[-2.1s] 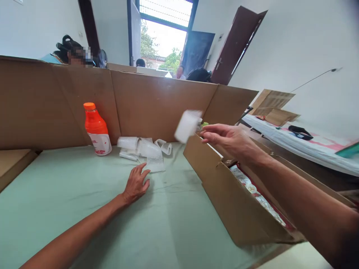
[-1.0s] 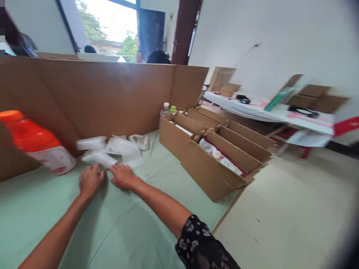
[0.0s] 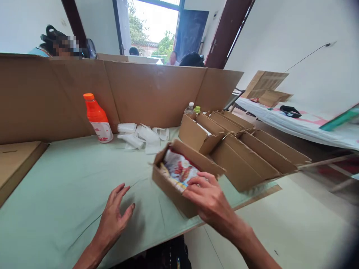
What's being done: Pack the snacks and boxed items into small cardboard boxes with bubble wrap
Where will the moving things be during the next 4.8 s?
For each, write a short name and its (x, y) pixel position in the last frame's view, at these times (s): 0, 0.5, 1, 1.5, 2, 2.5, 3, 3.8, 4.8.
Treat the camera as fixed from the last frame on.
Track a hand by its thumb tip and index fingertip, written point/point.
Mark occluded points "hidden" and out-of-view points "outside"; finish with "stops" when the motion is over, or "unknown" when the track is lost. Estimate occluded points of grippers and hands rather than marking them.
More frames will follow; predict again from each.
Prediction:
small cardboard box with snack bags: (181, 178) (139, 194) (112, 172) (114, 168) (116, 163) (116, 163) (116, 163) (116, 163) (116, 157)
bubble wrap strip: (153, 146) (153, 146) (153, 146) (156, 145) (162, 191) (159, 194) (157, 201) (148, 212) (117, 164)
left hand: (131, 201)/(130, 187) (111, 221)/(100, 201) (102, 193)/(96, 188) unknown
right hand: (194, 191)/(187, 197) (169, 208)/(167, 189) (152, 175)/(144, 164) (163, 154)/(159, 156) (169, 219)/(162, 222) (166, 222)/(161, 217) (165, 226)/(160, 218) (157, 216)/(153, 215) (118, 159)/(121, 161)

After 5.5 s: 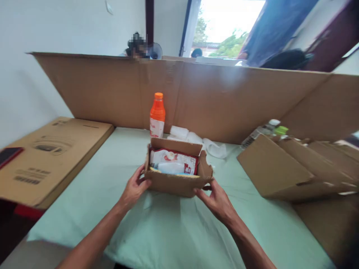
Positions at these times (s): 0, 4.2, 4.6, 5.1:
small cardboard box with snack bags: (176, 170) (101, 123) stops
small cardboard box with white carton: (275, 168) (156, 159) (165, 156) (166, 159)
bubble wrap strip: hidden (201, 161) (217, 184) (193, 245)
left hand: (150, 178)/(146, 163) (138, 175)/(131, 159) (150, 171)/(143, 162) (186, 248)/(173, 217)
right hand: (198, 187)/(199, 176) (210, 175)/(205, 167) (229, 201)/(226, 202) outside/(193, 252)

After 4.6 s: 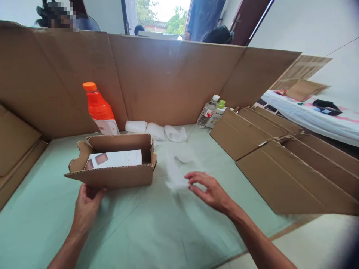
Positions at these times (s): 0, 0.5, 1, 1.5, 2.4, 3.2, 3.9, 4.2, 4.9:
small cardboard box with white carton: (115, 163) (115, 167) (115, 167) (117, 169) (128, 163) stops
bubble wrap strip: (179, 170) (166, 243) (164, 244) (164, 252) (166, 217) (159, 223) (159, 224) (160, 234) (154, 253)
left hand: (104, 184)/(96, 175) (156, 258)/(144, 222) (143, 263)/(147, 238) (96, 189)/(82, 175) outside/(150, 245) (151, 265)/(160, 247) (146, 251)/(151, 233) (147, 256)/(153, 235) (153, 261)/(152, 242)
right hand: (190, 184)/(189, 185) outside/(166, 254) (172, 207)/(165, 193) (151, 186)/(153, 167) outside/(171, 264) (178, 267)/(170, 255) (168, 267)/(161, 254) (170, 266)/(164, 249) (161, 265)/(159, 236)

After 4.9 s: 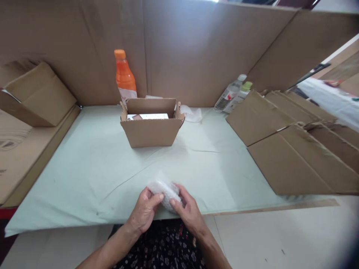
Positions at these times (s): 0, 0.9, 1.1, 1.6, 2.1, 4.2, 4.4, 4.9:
small cardboard box with white carton: (152, 124) (155, 119) (154, 119) (159, 126) (115, 141) hidden hidden (37, 132)
small cardboard box with purple-white packs: (254, 118) (254, 118) (254, 118) (254, 118) hidden (264, 120) (248, 125) (194, 143)
bubble wrap strip: (165, 193) (174, 118) (177, 121) (177, 121) (177, 121) hidden hidden hidden
left hand: (165, 192)/(164, 185) (133, 129)/(135, 118) (131, 130)/(129, 116) (143, 137)/(139, 131) (88, 167)/(84, 160) unknown
right hand: (170, 199)/(169, 185) (175, 118)/(175, 120) (182, 110)/(179, 112) (180, 136)/(180, 136) (134, 144)/(135, 144) (276, 106)/(275, 115) (257, 119)/(255, 123) (246, 152)/(236, 147)

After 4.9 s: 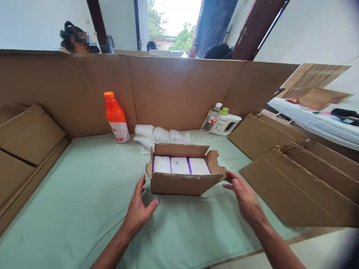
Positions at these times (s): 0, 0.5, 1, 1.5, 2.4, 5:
small cardboard box with purple-white packs: (182, 173) (133, 175) (136, 176) (126, 174) (140, 163) (140, 163)
bubble wrap strip: (144, 130) (144, 130) (145, 122) (188, 177) (185, 174) (141, 217)
left hand: (156, 198)/(144, 177) (115, 195)/(108, 189) (117, 197)/(112, 193) (119, 197)/(110, 191) (138, 211)/(138, 200) (92, 222)/(90, 204)
right hand: (233, 180)/(223, 173) (169, 162)/(165, 171) (154, 122)/(152, 123) (207, 179)/(207, 175) (188, 175)/(179, 171) unknown

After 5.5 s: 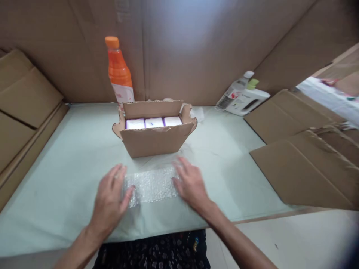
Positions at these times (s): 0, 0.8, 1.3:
bubble wrap strip: (153, 186) (158, 186) (166, 184)
left hand: (130, 188)/(128, 169) (133, 201)/(143, 187) (127, 185)/(128, 172)
right hand: (173, 179)/(170, 167) (183, 186)/(178, 176) (202, 174)/(205, 178)

